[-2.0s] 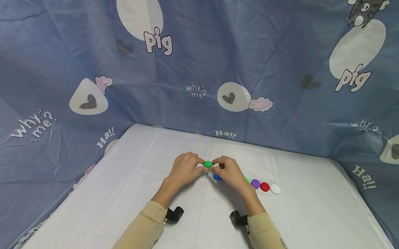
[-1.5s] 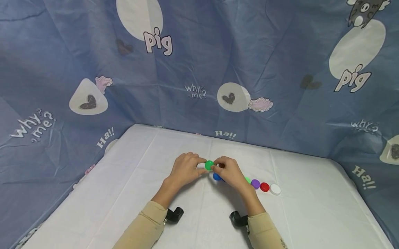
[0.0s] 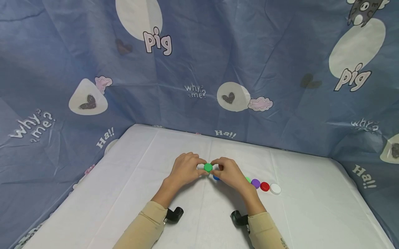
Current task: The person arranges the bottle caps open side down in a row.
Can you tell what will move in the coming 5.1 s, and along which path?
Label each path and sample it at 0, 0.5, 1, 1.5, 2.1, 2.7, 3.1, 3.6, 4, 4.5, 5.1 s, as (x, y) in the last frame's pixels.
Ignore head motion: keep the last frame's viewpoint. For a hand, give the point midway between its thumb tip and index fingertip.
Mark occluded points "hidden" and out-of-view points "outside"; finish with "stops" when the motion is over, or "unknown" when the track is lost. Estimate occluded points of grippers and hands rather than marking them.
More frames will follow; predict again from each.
left hand: (203, 169) (202, 171) (203, 172) (203, 172) (201, 171) (196, 170) (190, 170) (188, 171) (188, 171) (189, 169) (189, 166)
right hand: (205, 169) (205, 171) (206, 173) (206, 173) (204, 171) (199, 170) (195, 171) stops

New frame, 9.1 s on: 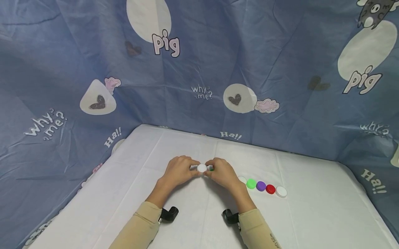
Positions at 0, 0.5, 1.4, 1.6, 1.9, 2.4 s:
right hand: (200, 170) (201, 171) (201, 170) (202, 168) (205, 166) (214, 164)

